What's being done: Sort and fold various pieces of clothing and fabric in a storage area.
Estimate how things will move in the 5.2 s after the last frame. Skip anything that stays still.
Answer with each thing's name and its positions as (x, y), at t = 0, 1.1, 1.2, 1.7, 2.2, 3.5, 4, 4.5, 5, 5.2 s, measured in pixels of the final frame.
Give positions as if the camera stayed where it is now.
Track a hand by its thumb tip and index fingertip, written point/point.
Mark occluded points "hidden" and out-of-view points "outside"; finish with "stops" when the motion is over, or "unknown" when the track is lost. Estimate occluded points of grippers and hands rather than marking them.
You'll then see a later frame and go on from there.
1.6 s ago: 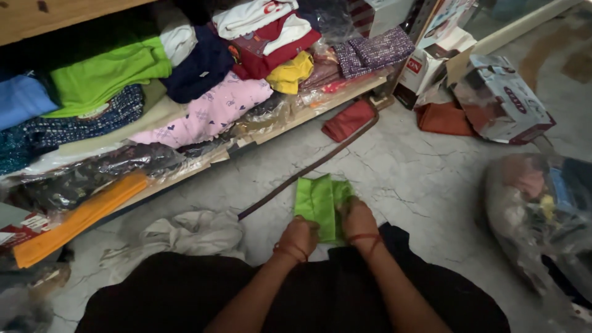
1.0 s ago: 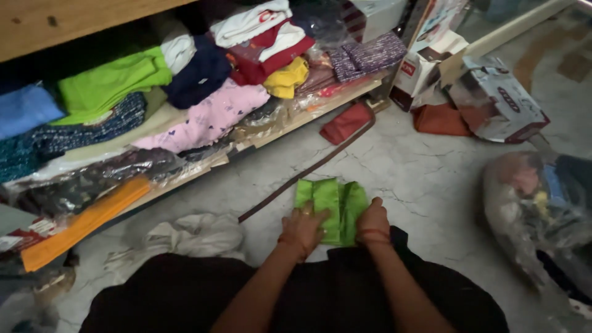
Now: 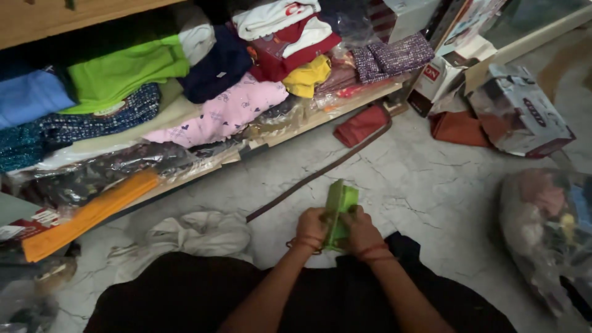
small lime green cloth: (339, 211) (331, 221) (332, 224) (265, 186) (222, 209) (282, 210) (281, 181) (285, 202) (316, 252) (295, 268)
off-white rag: (190, 239) (190, 239) (190, 239) (190, 239) (270, 246) (317, 266) (300, 210) (317, 253) (276, 240) (312, 251)
left hand: (327, 216)/(329, 210) (329, 210)/(329, 204) (330, 209)/(330, 204) (263, 165)/(269, 170) (182, 169)/(218, 175) (258, 166)/(287, 159) (278, 177)/(291, 162) (270, 164)/(294, 166) (316, 199)/(326, 193) (295, 187)/(318, 186)
right hand: (342, 243)/(338, 216) (341, 219)/(337, 220) (342, 220)/(338, 219) (289, 227)/(289, 226) (314, 216)/(308, 205) (339, 222)/(348, 220) (297, 234)/(306, 201) (336, 223)/(335, 208) (332, 211)/(341, 192) (314, 233)/(322, 206)

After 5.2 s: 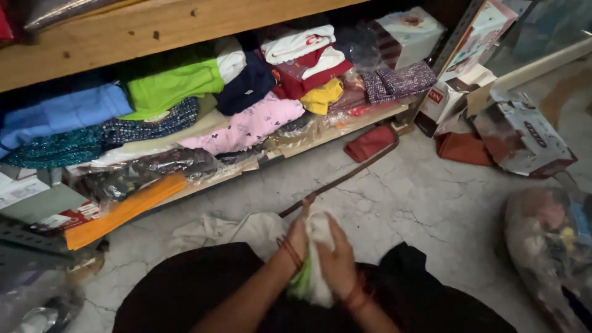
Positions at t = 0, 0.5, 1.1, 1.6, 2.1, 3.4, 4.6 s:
small lime green cloth: (302, 275) (321, 262) (317, 205) (324, 265) (296, 206) (291, 216) (317, 202)
off-white rag: (317, 252) (294, 237) (309, 245) (277, 237) (305, 276) (309, 277) (314, 250)
left hand: (302, 199)/(323, 198) (336, 217)/(345, 204) (300, 189)/(320, 182) (332, 210)/(326, 196) (283, 175)/(294, 170) (279, 184)/(307, 179) (313, 201)/(320, 195)
right hand: (320, 240)/(327, 215) (350, 216)/(358, 201) (318, 258)/(312, 230) (337, 220)/(343, 204) (313, 279)/(302, 263) (310, 258)/(318, 247) (306, 251)/(315, 248)

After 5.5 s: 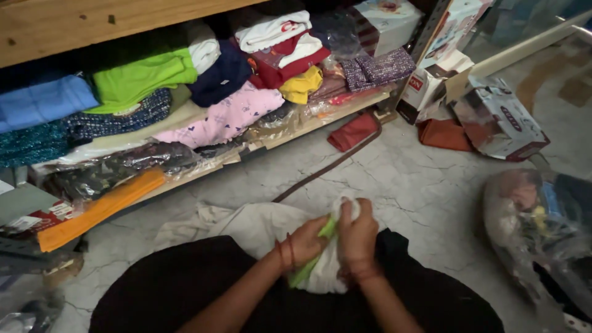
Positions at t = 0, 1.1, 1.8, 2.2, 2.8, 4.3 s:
small lime green cloth: (314, 252) (303, 247) (306, 234) (301, 221) (299, 180) hidden
off-white rag: (319, 259) (319, 252) (328, 250) (209, 225) (209, 225) hidden
left hand: (325, 239)/(337, 225) (301, 223)/(319, 214) (311, 214)/(314, 207) (296, 188)/(299, 195) (287, 174)/(296, 172) (291, 186)/(287, 175)
right hand: (343, 202)/(351, 199) (321, 215)/(329, 212) (337, 215)/(342, 209) (325, 223)/(334, 205) (314, 199)/(317, 192) (358, 99)/(359, 76)

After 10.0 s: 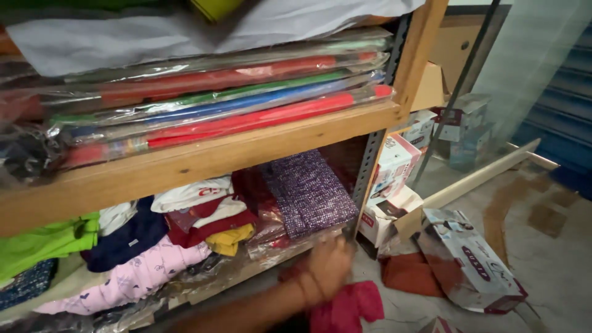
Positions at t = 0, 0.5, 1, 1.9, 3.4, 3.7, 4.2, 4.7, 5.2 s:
purple patterned garment: (310, 192) (314, 229) outside outside outside outside outside outside outside
left hand: (348, 270)/(347, 251) (321, 276)/(327, 258) outside outside outside outside outside/(228, 332) outside outside

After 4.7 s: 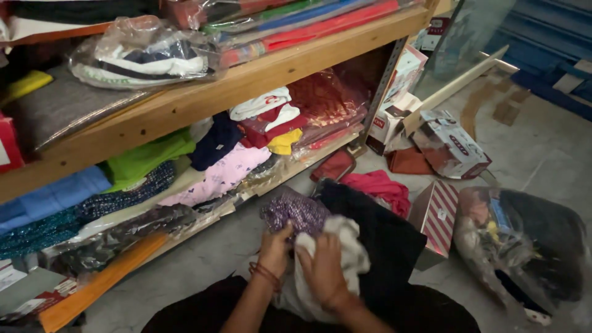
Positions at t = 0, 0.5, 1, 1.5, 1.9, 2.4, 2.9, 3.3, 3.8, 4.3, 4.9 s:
off-white rag: (338, 259) (320, 300) (320, 300) (320, 300) (320, 300) (320, 300) (320, 300) (320, 300) (320, 300) (331, 305) (392, 206)
purple patterned garment: (294, 213) (317, 232) (319, 240) (330, 231) (338, 230) (338, 233) (361, 232) (371, 229) (369, 234) (303, 235) (278, 241)
left hand: (293, 227)/(299, 220) (324, 252)/(324, 231) (298, 235)/(303, 231) (286, 245)/(285, 242) (285, 238)/(291, 232) (295, 247)/(297, 230) (352, 227)/(348, 207) (383, 245)/(372, 241) (357, 246)/(359, 239) (276, 236)/(281, 233) (305, 159)/(307, 155)
right hand: (302, 248)/(314, 241) (332, 225)/(336, 216) (362, 230)/(356, 228) (376, 247)/(384, 235) (309, 264)/(306, 258) (345, 249)/(353, 238) (391, 247)/(387, 247) (414, 243)/(401, 240) (406, 246)/(394, 241) (343, 294)/(338, 257) (439, 185)/(450, 164)

